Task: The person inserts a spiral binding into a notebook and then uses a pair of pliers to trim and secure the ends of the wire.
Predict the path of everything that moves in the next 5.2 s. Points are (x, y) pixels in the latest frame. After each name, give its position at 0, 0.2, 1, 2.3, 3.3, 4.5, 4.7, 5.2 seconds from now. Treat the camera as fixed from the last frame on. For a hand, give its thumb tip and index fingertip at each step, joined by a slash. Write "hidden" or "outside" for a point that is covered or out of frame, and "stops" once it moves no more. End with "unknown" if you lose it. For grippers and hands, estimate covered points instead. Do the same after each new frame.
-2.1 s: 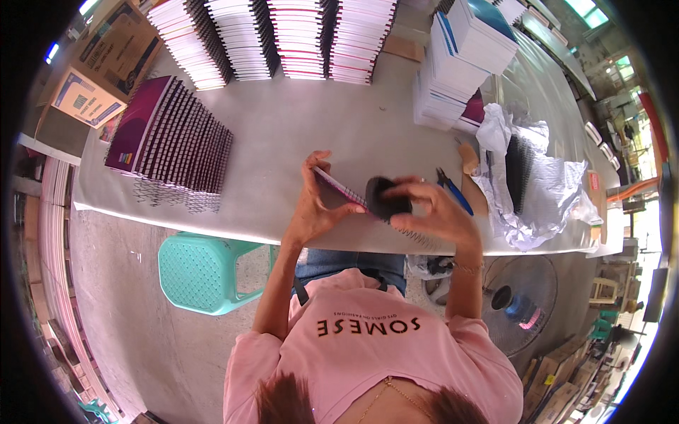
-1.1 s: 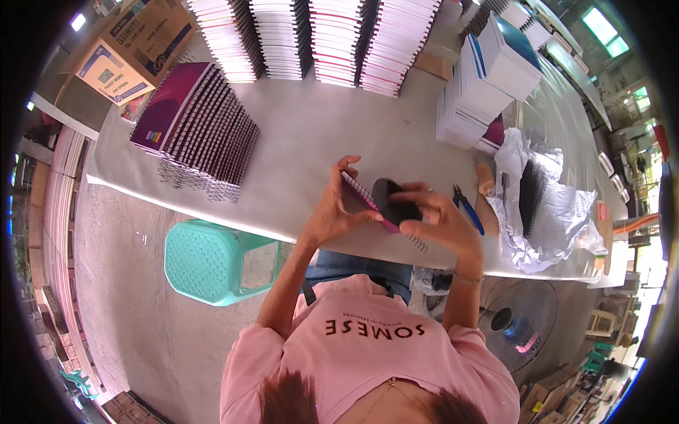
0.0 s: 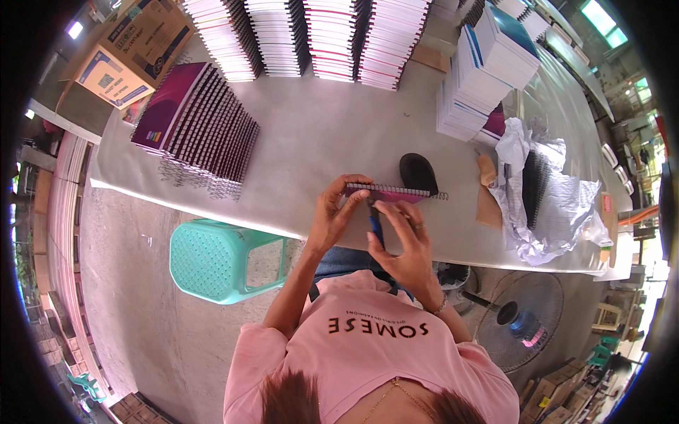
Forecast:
purple notebook: (390, 195) (390, 197) (390, 196) (117, 98) (170, 102) stops
purple notebook: (495, 121) (495, 121) (495, 121) (495, 121) (495, 121) (420, 186) (351, 188) (353, 200)
blue-handled pliers: (376, 219) (359, 218) (359, 222) (470, 202) stops
black spiral coil: (397, 191) (396, 191) (397, 189) (142, 77) hidden hidden hidden hidden
left hand: (363, 192)/(367, 183) (358, 198)/(367, 184) (354, 202)/(368, 186) (124, 35)/(159, 14) (212, 39)/(228, 28) (428, 174)/(467, 165) (342, 179)/(358, 172) (345, 201)/(365, 179)
right hand: (373, 235)/(381, 203) (358, 233)/(363, 203) (355, 237)/(363, 206) (476, 192)/(477, 183) (511, 95)/(513, 91) (540, 178)/(542, 169) (537, 209)/(541, 212) (551, 210)/(550, 210)

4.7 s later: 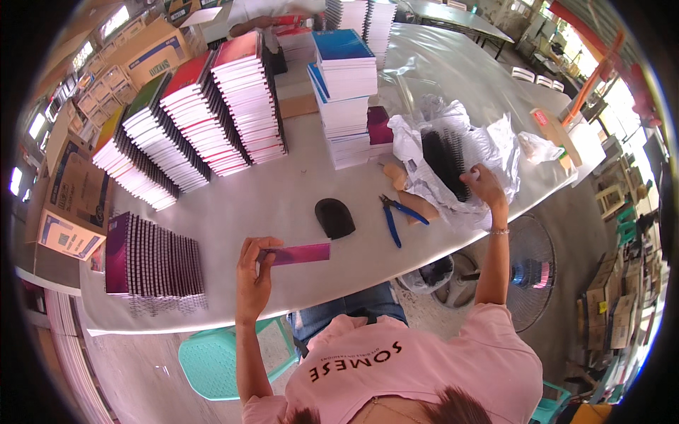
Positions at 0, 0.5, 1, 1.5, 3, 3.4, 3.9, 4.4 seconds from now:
purple notebook: (297, 253) (306, 262) (306, 259) (312, 258) (312, 255) (312, 253) (314, 251) (320, 250)
black spiral coil: hidden (479, 182) (435, 190) (352, 242) (350, 244) (348, 241) (351, 240) (352, 261)
left hand: (270, 257)/(277, 246) (284, 273)/(287, 248) (328, 257)/(297, 254) (325, 258)/(302, 252) (328, 258)/(300, 251) (321, 258)/(301, 247) (309, 259)/(276, 246) (311, 266)/(273, 247)
right hand: (466, 174)/(472, 173) (479, 166)/(479, 166) (425, 193)/(428, 180) (340, 250)/(341, 237) (339, 251)/(338, 244) (335, 246)/(334, 241) (329, 248)/(329, 244) (344, 242)/(334, 219)

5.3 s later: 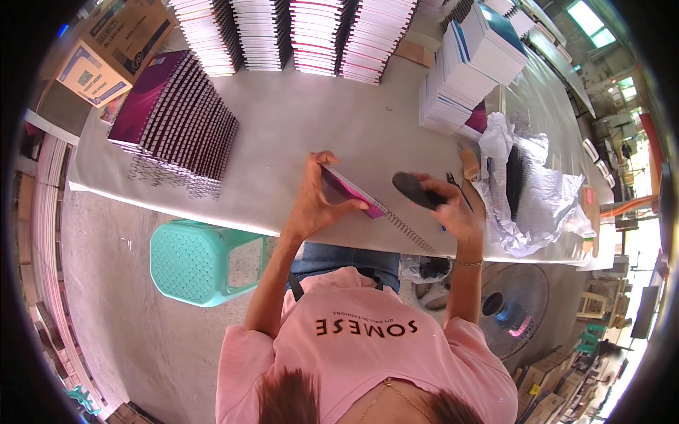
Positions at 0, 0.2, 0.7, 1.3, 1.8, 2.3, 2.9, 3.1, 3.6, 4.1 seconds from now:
purple notebook: (351, 192) (353, 193) (351, 191) (347, 190) (344, 193) (349, 194) (350, 193) (370, 194) stops
black rubber pad: (418, 191) (401, 195) (392, 200) (389, 208) (377, 211) (380, 198) (373, 189) (396, 169) stops
blue-handled pliers: (455, 188) (455, 188) (455, 188) (455, 188) (455, 188) (455, 188) (455, 188) (455, 188) (475, 197) (362, 215)
black spiral coil: (399, 224) (395, 221) (389, 220) (389, 229) (374, 222) (373, 219) (371, 213) (381, 192) (386, 188) (384, 187)
left hand: (365, 209)/(336, 159) (368, 210)/(338, 158) (368, 211)/(335, 152) (364, 215)/(335, 157) (364, 219)/(339, 163) (363, 214)/(344, 164) (359, 211)/(348, 165) (364, 194)/(347, 165) (352, 186)/(346, 177) (343, 194)/(346, 179)
right hand: (427, 216)/(414, 195) (397, 217)/(396, 194) (404, 241)/(391, 209) (400, 241)/(385, 211) (382, 242)/(376, 211) (388, 222)/(376, 198) (376, 215)/(372, 188) (400, 186)/(417, 155) (451, 208)/(480, 192) (351, 240)/(367, 202)

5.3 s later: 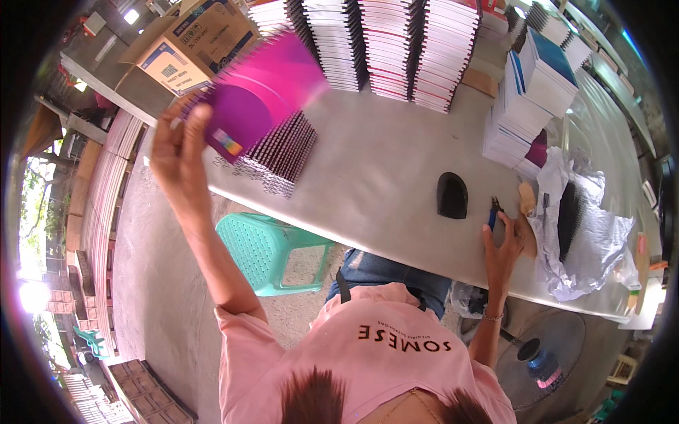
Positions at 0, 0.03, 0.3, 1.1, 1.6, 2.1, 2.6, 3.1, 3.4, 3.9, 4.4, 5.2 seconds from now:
purple notebook: (256, 95) (244, 90) (214, 90) (223, 99) stops
purple notebook: (538, 149) (538, 149) (538, 149) (538, 149) (538, 149) (538, 149) (538, 149) (538, 149) (530, 140) (537, 135) (538, 137) (535, 184)
black spiral coil: (231, 64) (218, 58) (193, 68) hidden hidden hidden hidden hidden hidden hidden hidden hidden
left hand: (203, 107)/(201, 98) (185, 98)/(186, 92) (170, 97)/(169, 99) (165, 102)/(168, 98) outside outside/(222, 412) (374, 203)/(372, 184) (444, 200)/(450, 190) (439, 191)/(442, 180) (433, 184)/(436, 176) (433, 187)/(437, 179) (447, 201)/(457, 179)
right hand: (488, 228)/(503, 212) (489, 226)/(503, 210) (566, 345)/(591, 268) unknown

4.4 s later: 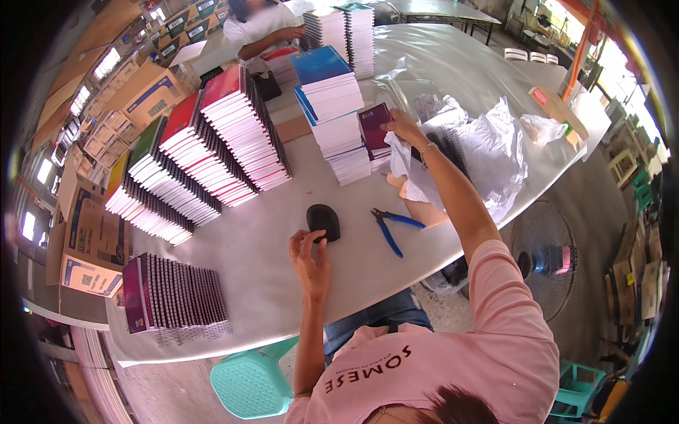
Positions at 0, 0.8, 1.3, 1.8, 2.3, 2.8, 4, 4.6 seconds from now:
purple notebook: (376, 126) (365, 193) (354, 254) (337, 272) (331, 276) (322, 277) stops
left hand: (324, 241)/(321, 233) (330, 252)/(317, 234) (341, 267)/(347, 250) (329, 280)/(335, 264) (371, 270)/(344, 267) (362, 269)/(338, 268) stops
right hand: (379, 125)/(390, 122) (386, 189)/(381, 175) (380, 254)/(375, 227) (470, 173)/(472, 161) (473, 178)/(479, 175) (476, 176)/(480, 171) (500, 162)/(502, 153) (481, 171)/(478, 161)

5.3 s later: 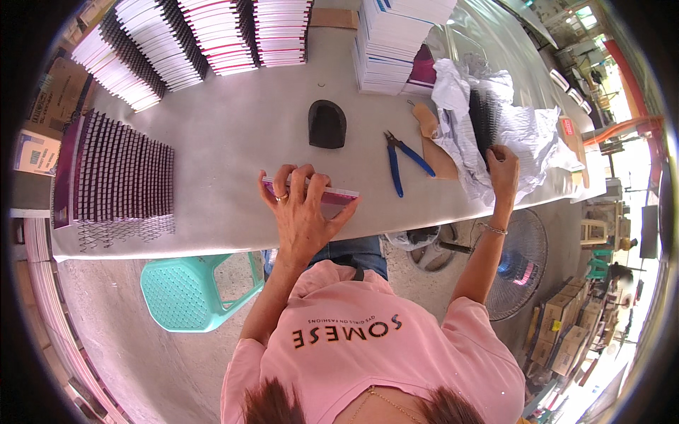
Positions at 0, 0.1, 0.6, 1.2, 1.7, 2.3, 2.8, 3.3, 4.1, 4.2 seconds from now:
purple notebook: (314, 193) (313, 193) (315, 192) (314, 194) (313, 195) (313, 196) (314, 194) (315, 193) (299, 194) (291, 188)
black spiral coil: hidden hidden (514, 138) (521, 131) (511, 142) (391, 194) (392, 195) (394, 191) (356, 201) (354, 204)
right hand: (487, 147)/(492, 144) (492, 148)/(493, 146) (526, 156)/(527, 149) (530, 142)/(530, 132) (521, 153)/(512, 133) (372, 200)/(369, 189) (372, 197)/(368, 186) (371, 191)/(366, 183) (344, 184)/(344, 171) (336, 152)/(336, 131)

